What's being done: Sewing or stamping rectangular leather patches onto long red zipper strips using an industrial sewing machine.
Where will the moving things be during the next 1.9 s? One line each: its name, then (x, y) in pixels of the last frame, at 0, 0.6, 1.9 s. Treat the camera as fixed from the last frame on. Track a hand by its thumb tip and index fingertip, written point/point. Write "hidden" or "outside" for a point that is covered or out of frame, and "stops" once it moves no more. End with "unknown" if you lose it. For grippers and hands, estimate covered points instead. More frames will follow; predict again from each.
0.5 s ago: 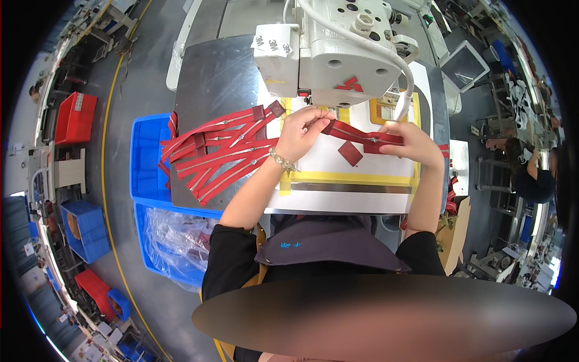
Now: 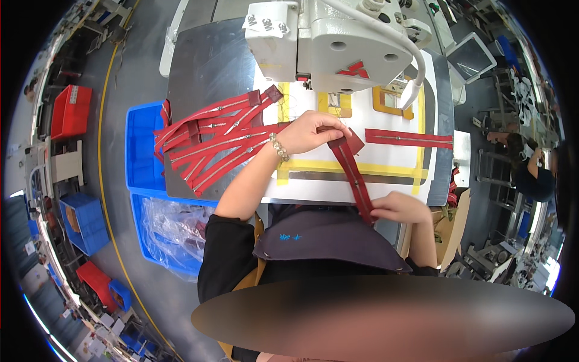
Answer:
red zipper strip with leather end: (354, 177) (337, 174) (329, 170)
dark red rectangular leather patch: (355, 142) (351, 138) (348, 129)
left hand: (341, 135)/(347, 135) (332, 135)/(342, 136) (327, 127)/(340, 124)
right hand: (373, 214)/(374, 215) (342, 155)/(343, 157) (323, 152)/(327, 160)

